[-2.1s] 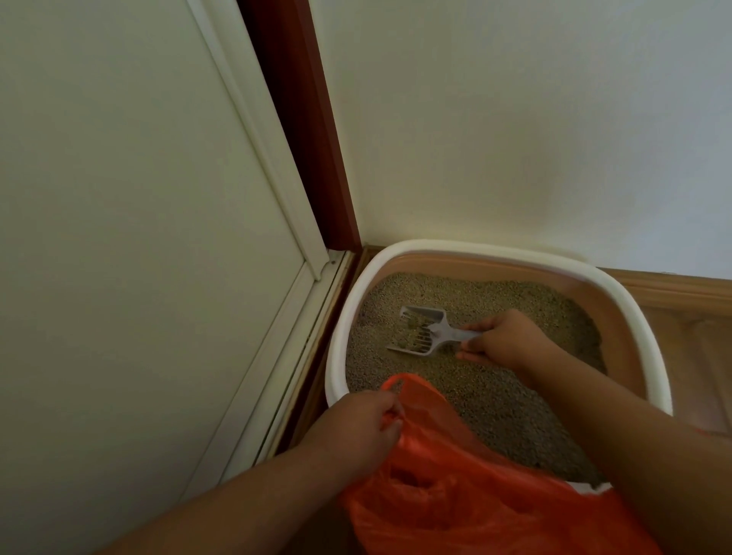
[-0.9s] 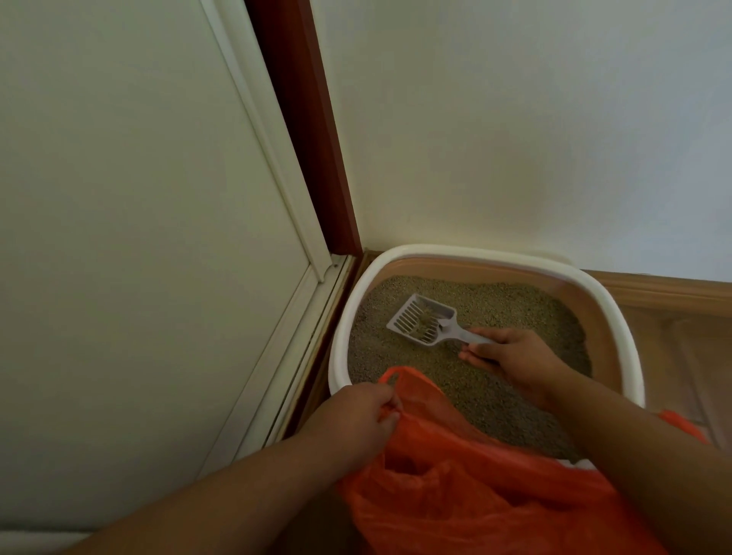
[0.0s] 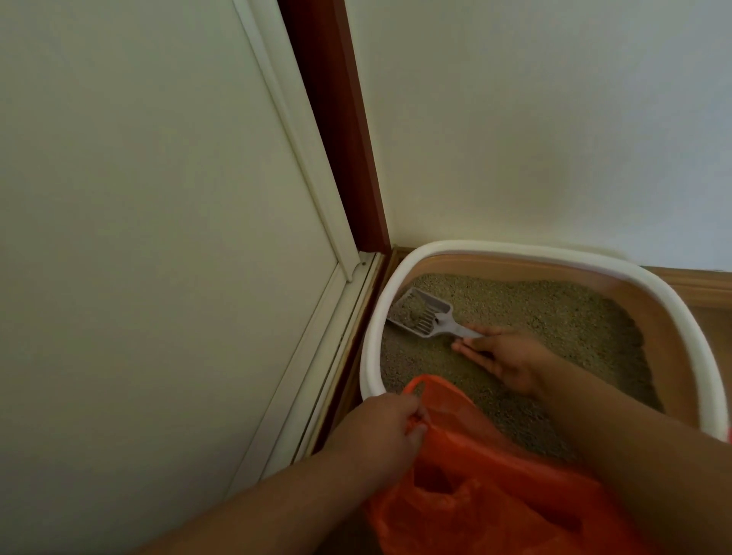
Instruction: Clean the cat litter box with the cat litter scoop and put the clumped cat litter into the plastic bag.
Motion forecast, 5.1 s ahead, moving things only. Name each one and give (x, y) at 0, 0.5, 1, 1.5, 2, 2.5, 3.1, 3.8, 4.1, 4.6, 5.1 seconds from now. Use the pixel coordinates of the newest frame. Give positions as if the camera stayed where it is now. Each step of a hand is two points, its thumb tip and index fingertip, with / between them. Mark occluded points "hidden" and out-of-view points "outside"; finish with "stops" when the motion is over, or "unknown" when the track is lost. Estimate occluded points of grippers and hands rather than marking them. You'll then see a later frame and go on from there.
gray plastic litter scoop: (436, 319) (516, 324) (647, 336) (684, 425) outside outside outside outside hidden hidden outside
red plastic bag: (486, 492) (547, 518) outside outside outside outside outside outside outside outside (587, 545)
left hand: (427, 416)/(433, 411) (451, 434)/(456, 431) (508, 472)/(506, 465) (520, 471)/(522, 459) (517, 553)/(500, 387) (525, 523)/(485, 350) (509, 507)/(479, 353) (497, 499)/(508, 353) (487, 490)/(501, 353) (488, 487)/(503, 356) (472, 458)/(467, 375)
right hand: (470, 347)/(463, 332) (544, 349)/(536, 333) (642, 350)/(631, 327) (653, 406)/(644, 380) (697, 401)/(674, 367) outside/(718, 369) (703, 440)/(665, 405) (727, 493)/(658, 474) (720, 450)/(651, 438) (722, 451)/(665, 433) outside/(714, 369)

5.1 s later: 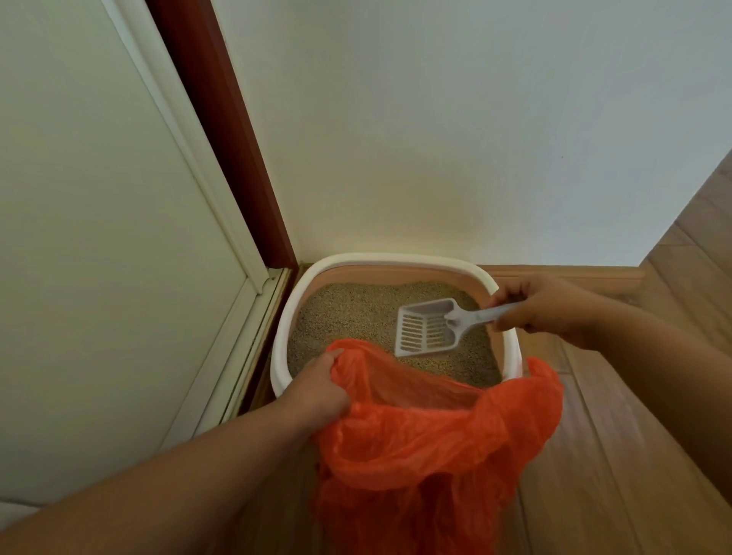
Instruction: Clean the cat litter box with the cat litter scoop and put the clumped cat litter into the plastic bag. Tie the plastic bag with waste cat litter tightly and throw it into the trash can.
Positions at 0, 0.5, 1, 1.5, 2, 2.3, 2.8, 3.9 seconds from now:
gray plastic litter scoop: (446, 324) (473, 356) (461, 347) stops
red plastic bag: (429, 449) (430, 457) (432, 458) (428, 456) (411, 485) (432, 464) (470, 414) (480, 407)
left hand: (351, 405)/(350, 350) (356, 413)/(366, 377) (357, 411)/(367, 373) (365, 380)/(365, 344) (350, 320)/(372, 305) (372, 280)/(399, 259) (413, 229)/(424, 248) (459, 243)/(442, 232)
right hand: (500, 333)/(488, 317) (504, 361)/(502, 338) (526, 393)/(541, 317) (535, 335)/(536, 322) (498, 319)/(482, 281) (501, 279)/(486, 280) (493, 220)/(450, 202) (462, 230)/(455, 233)

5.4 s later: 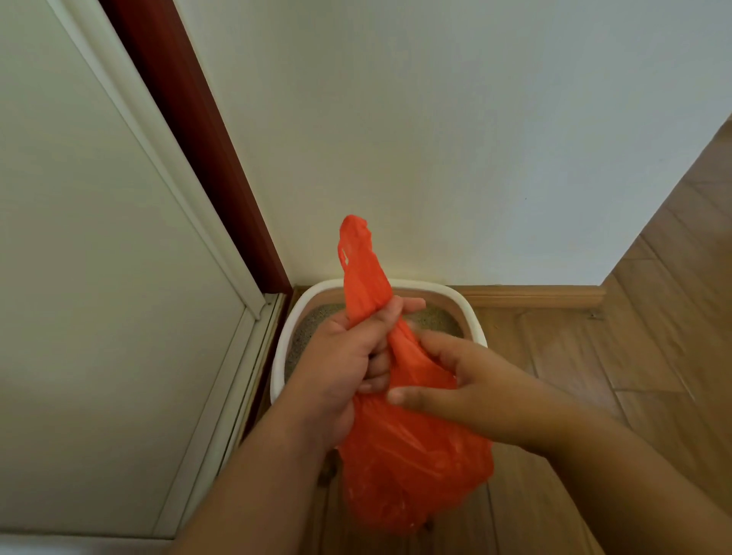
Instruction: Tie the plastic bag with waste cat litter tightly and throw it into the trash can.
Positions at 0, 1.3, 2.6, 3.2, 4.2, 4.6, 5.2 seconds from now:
red plastic bag: (412, 441) (424, 464) (421, 424) (420, 427) (387, 411) (381, 392) (397, 395)
left hand: (396, 304)/(420, 308) (440, 350)/(466, 328) (436, 360)/(410, 332) (380, 345)/(422, 325) (374, 315)/(372, 353) (338, 310)/(339, 321) (377, 315)/(366, 265)
right hand: (388, 392)/(378, 340) (420, 391)/(391, 380) (426, 336)/(418, 319) (431, 320)/(414, 319) (462, 303)/(446, 341) (465, 292)/(459, 308) (454, 292)/(433, 305)

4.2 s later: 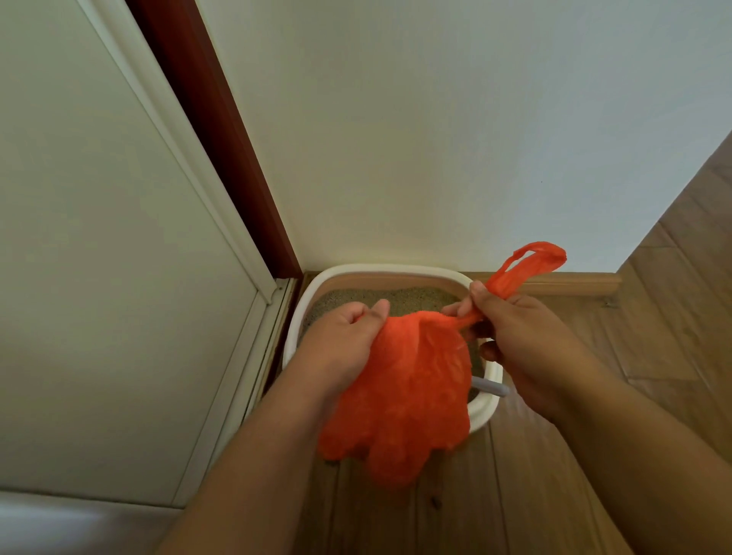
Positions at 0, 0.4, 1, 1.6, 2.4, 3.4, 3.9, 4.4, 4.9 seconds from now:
red plastic bag: (400, 389) (394, 371) (411, 373) (401, 383) (408, 401) (415, 399) (428, 398) (419, 404) (431, 398)
left hand: (387, 295)/(385, 334) (352, 290)/(352, 301) (392, 294)/(380, 245) (366, 286)/(389, 281) (416, 305)/(394, 290) (431, 326)/(442, 311) (431, 320)/(429, 310) (403, 317)/(409, 321) (410, 321)/(415, 292)
right hand: (477, 284)/(460, 321) (480, 272)/(474, 288) (469, 272)/(448, 285) (465, 304)/(452, 313) (415, 320)/(399, 297) (437, 303)/(425, 292) (433, 300)/(422, 303) (433, 305)/(418, 291) (426, 331)/(421, 283)

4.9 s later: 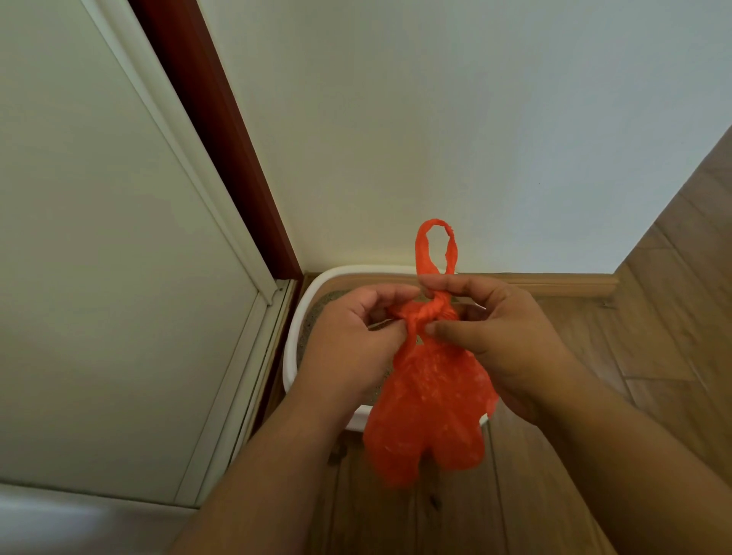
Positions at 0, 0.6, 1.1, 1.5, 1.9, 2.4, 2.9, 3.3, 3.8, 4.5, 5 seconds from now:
red plastic bag: (430, 395) (417, 402) (416, 391) (412, 388) (412, 404) (416, 396) (431, 398) (393, 409) (421, 387) (440, 410) (468, 422)
left hand: (409, 319)/(415, 291) (396, 298)/(403, 316) (393, 290)/(395, 330) (348, 300)/(340, 336) (400, 283)/(423, 312) (448, 332)/(418, 266) (422, 324)/(432, 308) (429, 306)/(403, 336) (382, 321)/(381, 310) (451, 344)/(386, 233) (434, 332)/(436, 323)
right hand: (426, 329)/(421, 282) (412, 326)/(418, 294) (438, 300)/(421, 294) (491, 303)/(466, 295) (388, 358)/(385, 286) (443, 301)/(428, 302) (440, 311)/(447, 291) (436, 287)/(458, 269) (428, 310)/(427, 294) (410, 315)/(387, 305) (409, 326)/(420, 294)

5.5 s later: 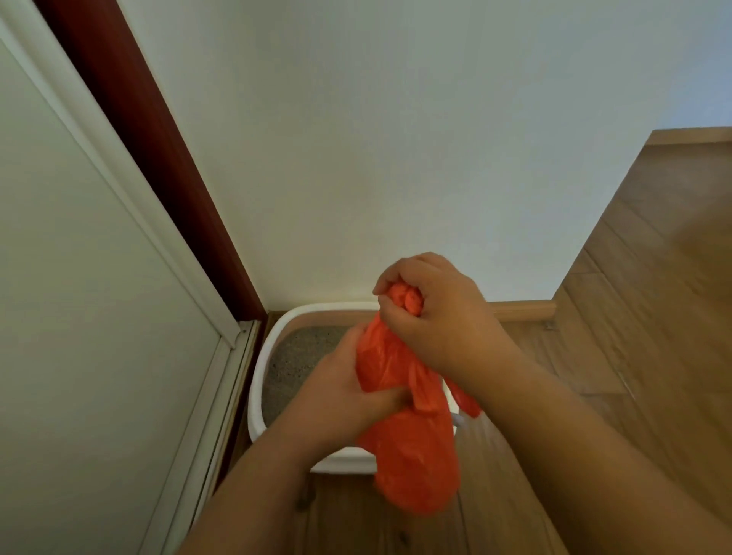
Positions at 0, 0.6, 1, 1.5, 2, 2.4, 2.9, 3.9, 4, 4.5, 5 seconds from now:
red plastic bag: (412, 406) (392, 342) (392, 22) hidden hidden hidden hidden hidden hidden hidden hidden
left hand: (427, 386)/(400, 317) (365, 265)/(375, 258) outside unknown
right hand: (383, 301)/(372, 294) (349, 226)/(359, 212) outside unknown

